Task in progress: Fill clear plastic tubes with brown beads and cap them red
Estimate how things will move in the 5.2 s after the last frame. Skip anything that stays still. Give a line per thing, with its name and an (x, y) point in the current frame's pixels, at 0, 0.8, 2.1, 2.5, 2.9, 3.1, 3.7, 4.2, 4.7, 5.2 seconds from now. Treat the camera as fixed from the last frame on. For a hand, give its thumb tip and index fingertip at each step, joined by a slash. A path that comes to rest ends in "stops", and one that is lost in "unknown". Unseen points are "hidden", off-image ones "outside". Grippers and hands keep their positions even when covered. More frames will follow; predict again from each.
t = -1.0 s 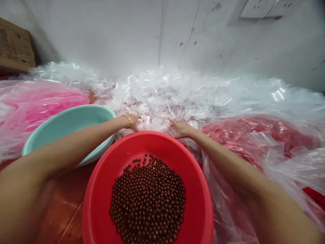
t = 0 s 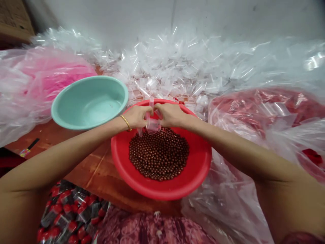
bunch of clear plastic tubes: (152, 122) (160, 133) (155, 122) stops
clear plastic tube: hidden hidden (161, 149) (186, 148) (169, 142) (166, 141) (166, 141) (167, 144) (164, 140) (162, 137)
bunch of red caps: hidden hidden hidden hidden hidden (298, 142) (179, 141) (174, 135) stops
red cap: hidden hidden hidden hidden hidden hidden hidden (186, 123) (176, 132) (166, 132)
left hand: (151, 121)/(152, 117) (161, 145)/(164, 130) (162, 152)/(162, 152) (183, 151)/(184, 145) (168, 149)/(169, 140) (167, 147)/(170, 139) (167, 149)/(171, 137) (169, 152)/(173, 144) (169, 148)/(173, 141) (168, 143)/(168, 137)
right hand: (157, 120)/(155, 111) (162, 139)/(159, 137) unknown

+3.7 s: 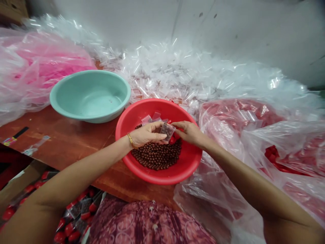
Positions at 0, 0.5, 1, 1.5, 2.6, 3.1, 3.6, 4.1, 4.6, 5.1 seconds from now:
clear plastic tube: (167, 131) (166, 136) (165, 132) (162, 130) (170, 147) (144, 139) hidden hidden hidden hidden
red cap: hidden (185, 117) (176, 125) (167, 125) (177, 147) (153, 136) hidden hidden hidden hidden
clear plastic tube: hidden hidden hidden hidden hidden hidden hidden (146, 131) (153, 147) (177, 143)
red cap: hidden hidden hidden hidden hidden hidden hidden hidden (178, 118) (185, 111)
left hand: (169, 138)/(171, 130) (168, 142)/(172, 136) (169, 138)/(173, 133) (168, 135)/(168, 130) (171, 154)/(170, 149) (149, 144)/(147, 139) (65, 161)/(66, 159) (150, 134)/(142, 130) (157, 147)/(156, 149) (177, 149)/(177, 143)
right hand: (172, 129)/(168, 126) (185, 118)/(189, 118) (177, 129)/(176, 126) (173, 135)/(164, 120) (183, 116)/(160, 116) (178, 106)/(159, 112) (167, 138)/(165, 139) (173, 138)/(169, 138) (176, 123)/(177, 122) (182, 118)/(181, 114)

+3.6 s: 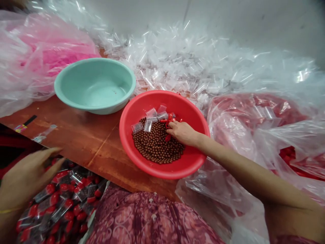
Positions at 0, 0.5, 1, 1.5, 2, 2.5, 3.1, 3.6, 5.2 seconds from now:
clear plastic tube: hidden (150, 124) (157, 140) (182, 138) (173, 124) (175, 127) (175, 123) (172, 121) hidden
red cap: hidden hidden (185, 112) (194, 105) (195, 109) (188, 119) (185, 113) (179, 116) hidden
left hand: (70, 150)/(71, 148) (154, 127)/(146, 123) (160, 141)/(159, 143) (182, 144)/(182, 138) (178, 129)/(178, 123) (179, 132)/(181, 128) (178, 127)/(178, 122) (180, 127)/(177, 122) unknown
right hand: (172, 132)/(170, 133) (178, 133)/(174, 132) (183, 117)/(184, 116) (189, 112)/(189, 108) (191, 118)/(189, 113) (183, 126)/(180, 121) (188, 117)/(179, 114) (183, 126)/(176, 113) (172, 130)/(172, 127)

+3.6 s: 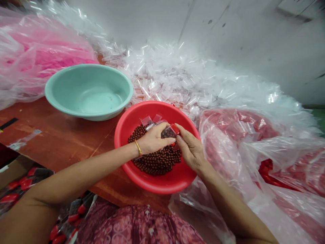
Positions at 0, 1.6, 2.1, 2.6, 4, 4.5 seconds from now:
clear plastic tube: (138, 153) (138, 153) (144, 153) hidden (174, 142) (170, 132)
red cap: hidden hidden hidden (170, 127) (181, 119) (188, 121)
right hand: (178, 138)/(172, 125) (167, 140)/(166, 137) (172, 134)/(171, 129) (173, 132)/(172, 128) (179, 125)/(178, 125) (183, 129)/(181, 122)

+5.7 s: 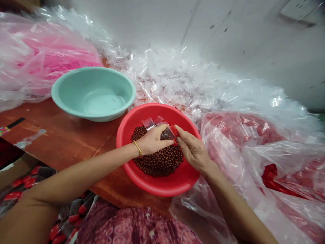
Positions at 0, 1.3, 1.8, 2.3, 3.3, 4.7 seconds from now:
clear plastic tube: hidden hidden hidden hidden (180, 145) (171, 132)
red cap: hidden hidden (171, 135) (182, 123) (191, 117) (187, 125)
right hand: (178, 140)/(172, 125) (173, 129)/(170, 129) (175, 139)/(174, 137) (181, 126)/(178, 124) (188, 121)/(187, 122) (185, 132)/(183, 124)

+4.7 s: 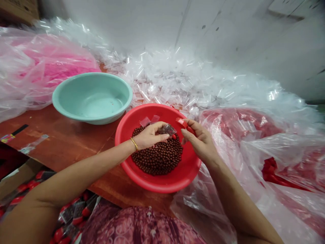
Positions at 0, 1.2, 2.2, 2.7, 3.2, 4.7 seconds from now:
clear plastic tube: (167, 130) (163, 133) (166, 150) hidden hidden hidden
red cap: (182, 122) (170, 129) (171, 151) hidden hidden hidden
red cap: hidden hidden hidden hidden (162, 144) (180, 109)
left hand: (171, 137)/(172, 130) (171, 138)/(169, 134) (167, 156)/(166, 149) unknown
right hand: (180, 129)/(179, 122) (175, 138)/(167, 124) (169, 120)/(161, 115) (170, 130)/(168, 130) (164, 142)/(164, 144) (176, 119)/(177, 112)

